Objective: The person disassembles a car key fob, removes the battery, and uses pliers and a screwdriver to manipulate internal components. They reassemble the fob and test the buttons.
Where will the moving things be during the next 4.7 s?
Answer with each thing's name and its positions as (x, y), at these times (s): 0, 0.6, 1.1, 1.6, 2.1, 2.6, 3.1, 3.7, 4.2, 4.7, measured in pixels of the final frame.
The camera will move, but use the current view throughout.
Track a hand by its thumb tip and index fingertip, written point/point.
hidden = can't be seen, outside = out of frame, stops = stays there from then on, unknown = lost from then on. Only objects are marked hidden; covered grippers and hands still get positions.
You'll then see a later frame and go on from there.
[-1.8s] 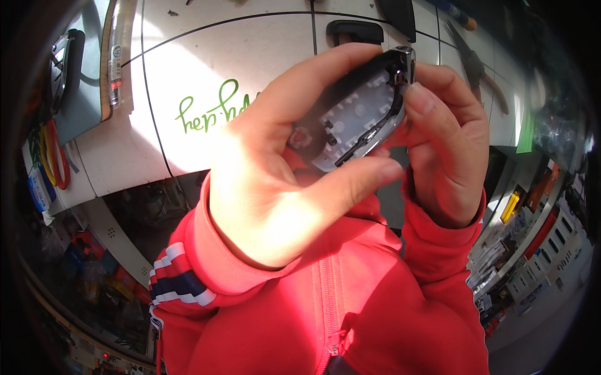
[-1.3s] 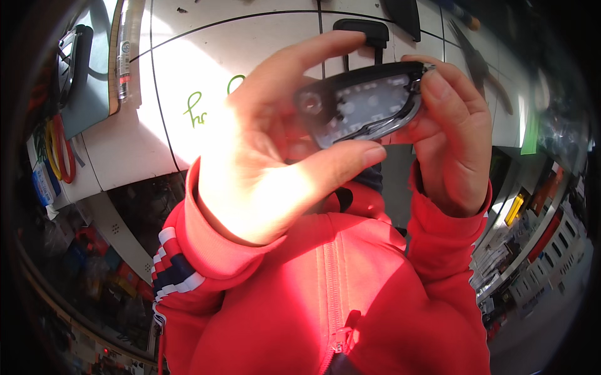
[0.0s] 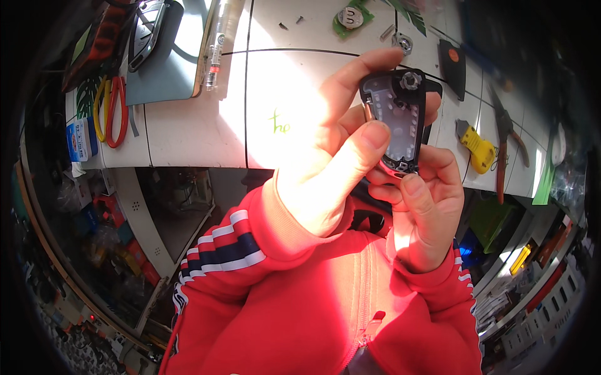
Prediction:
black key fob shell with chrome trim: (394, 122) (385, 121) (340, 97) (327, 121) (335, 112) (318, 94) (363, 117) (351, 118) (335, 125) (320, 108)
metal key blade pivot head: (402, 43) (402, 43) (402, 43) (402, 43) (405, 36) (462, 48) (421, 79) (387, 95) (380, 100) hidden
left hand: (389, 128)/(382, 49) (366, 101)/(376, 52) (293, 69)/(334, 31) (273, 79)/(329, 64) (278, 68)/(344, 57) (254, 49)/(326, 37) (346, 69)/(383, 76) (375, 102)/(377, 107) (352, 88)/(366, 116) (323, 80)/(337, 96)
right hand: (409, 176)/(410, 144) (400, 173)/(400, 141) (387, 180)/(388, 139) (469, 112)/(474, 89) (412, 61)/(417, 33) (472, 79)/(427, 37) (448, 100)/(399, 66) (410, 116)/(392, 85) (384, 132)/(389, 95) (385, 56)/(399, 53)

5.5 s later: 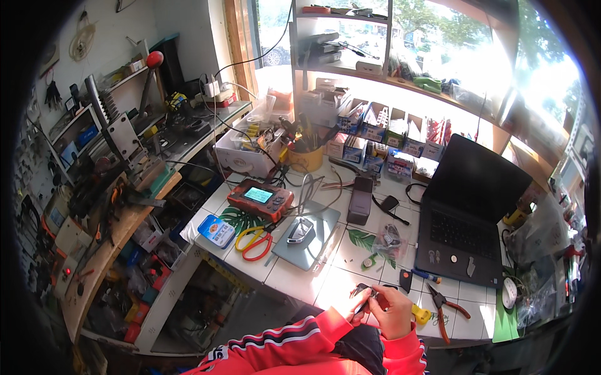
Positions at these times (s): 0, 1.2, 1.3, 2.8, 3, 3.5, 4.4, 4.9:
black key fob shell with chrome trim: (360, 298) (360, 283) (360, 282) (364, 289) (365, 288) (364, 288) (346, 280) (352, 279)
metal key blade pivot head: hidden (378, 286) (378, 284) (382, 289) (382, 290) (383, 291) (364, 282) (370, 279)
small metal release button: hidden (390, 288) (389, 288) (383, 289) (383, 290) (383, 292) (365, 283) hidden
left hand: (369, 288)/(366, 307) (367, 284)/(373, 287) (368, 280)/(376, 281) (372, 282)/(383, 289) (371, 282)/(383, 286) (371, 280)/(382, 282) (353, 275)/(361, 275) (360, 276)/(369, 275)
right hand: (373, 298)/(375, 288) (383, 295)/(390, 283) (389, 293)/(396, 286) (387, 298)/(391, 282) (386, 299)/(391, 285) (389, 298)/(394, 285) (386, 270)/(385, 265) (385, 282)/(382, 273)

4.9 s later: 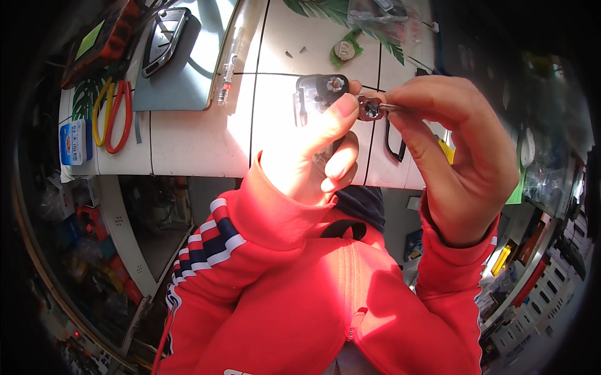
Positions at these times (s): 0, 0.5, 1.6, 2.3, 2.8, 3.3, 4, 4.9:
black key fob shell with chrome trim: (317, 107) (332, 115) (327, 87) (343, 87) (308, 67) (314, 100) (320, 142) (365, 139)
metal key blade pivot head: (369, 108) (383, 118) hidden hidden hidden hidden hidden hidden
left hand: (340, 97)/(359, 90) (357, 111)/(368, 100) (331, 72)/(344, 79) (363, 84)/(364, 105) (327, 66)/(338, 84) (332, 98)/(341, 113) (328, 142)/(333, 160) (370, 127)/(389, 140)
right hand: (410, 119)/(408, 100) (407, 126)/(416, 115) (392, 118)/(412, 104) (416, 127)/(436, 95) (381, 98)/(401, 60) (410, 152)/(426, 134) (405, 193)/(426, 178) (431, 164)/(450, 140)

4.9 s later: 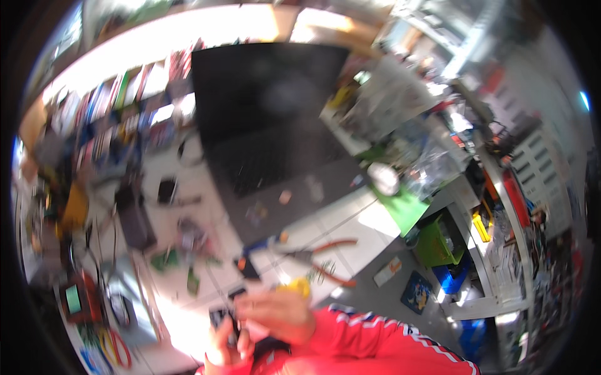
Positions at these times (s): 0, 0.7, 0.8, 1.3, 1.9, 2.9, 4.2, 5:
black key fob shell with chrome trim: (224, 325) (247, 330) (247, 330) (237, 322) (234, 325) (202, 343) (216, 331) (218, 334)
metal key blade pivot head: hidden (245, 306) (243, 306) (243, 307) (242, 314) (197, 327) (217, 315) (225, 322)
small metal coil spring: hidden hidden hidden hidden (245, 314) hidden (219, 317) (230, 327)
black plastic fob back frame: (238, 295) (238, 295) (238, 295) (238, 295) (238, 295) (238, 295) (248, 316) (244, 333)
left hand: (220, 320)/(240, 315) (213, 314)/(255, 311) (215, 313)/(253, 310) (229, 315)/(245, 304) (234, 317)/(239, 301) (192, 330)/(192, 317) (211, 322)/(210, 306) (224, 331)/(215, 310)
right hand: (254, 319)/(243, 308) (254, 310)/(247, 305) (253, 309)/(244, 306) (251, 308)/(243, 307) (252, 316)/(239, 303) (255, 266)/(247, 258) (250, 315)/(237, 293) (249, 324)/(243, 306)

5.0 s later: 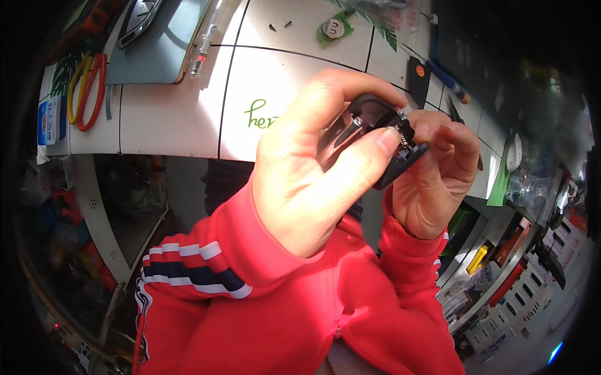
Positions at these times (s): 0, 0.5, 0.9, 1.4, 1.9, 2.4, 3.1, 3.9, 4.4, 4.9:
black key fob shell with chrome trim: (351, 131) (349, 131) (350, 133) (328, 113) (333, 118) (328, 89) (332, 97) (328, 83) (368, 120) (348, 97)
metal key blade pivot head: (404, 125) (402, 122) (403, 123) hidden hidden hidden hidden (365, 75) (383, 118) (378, 88)
black plastic fob back frame: (402, 166) (402, 165) (402, 167) (376, 149) (374, 107) (396, 57) (371, 110) (391, 105) (411, 110) (397, 91)
left hand: (390, 138)/(390, 90) (388, 135)/(391, 90) (392, 138)/(395, 92) (359, 122)/(352, 83) (351, 118)/(352, 86) (356, 100)/(354, 67) (338, 85)/(355, 74) (368, 90)/(365, 68) (360, 126)/(393, 87) (337, 54)/(368, 70)
right hand: (414, 158)/(445, 128) (412, 158)/(445, 134) (414, 159)/(448, 136) (389, 139)/(411, 119) (378, 105)/(349, 104) (373, 81)/(411, 62) (383, 117)/(363, 80) (395, 137)/(389, 130) (420, 116)/(382, 114) (379, 113)/(407, 63)

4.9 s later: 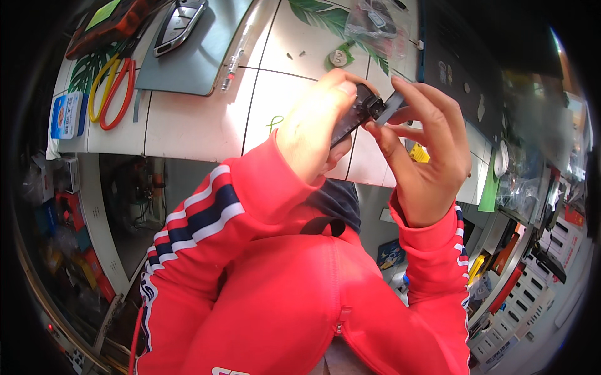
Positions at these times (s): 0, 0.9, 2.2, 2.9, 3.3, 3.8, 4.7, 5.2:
black key fob shell with chrome trim: (351, 114) (354, 146) (382, 145) (411, 158) (413, 129) (408, 134) (374, 140) (350, 146)
metal key blade pivot head: (375, 107) hidden (403, 145) hidden hidden hidden (396, 119) hidden
black plastic fob back frame: (390, 108) (366, 143) (377, 152) (412, 161) (441, 126) (433, 130) (380, 125) (361, 121)
left hand: (345, 80)/(367, 93) (360, 73)/(377, 136) (389, 171)/(402, 120) (418, 172)/(422, 128) (383, 157)/(389, 115) (389, 164)/(385, 118) (375, 128)/(373, 103) (327, 81)/(370, 102)
right hand: (376, 127)/(397, 86) (388, 146)/(381, 116) (393, 174)/(400, 131) (420, 180)/(421, 141) (449, 145)/(441, 125) (433, 151)/(435, 121) (394, 138)/(392, 117) (377, 124)/(368, 126)

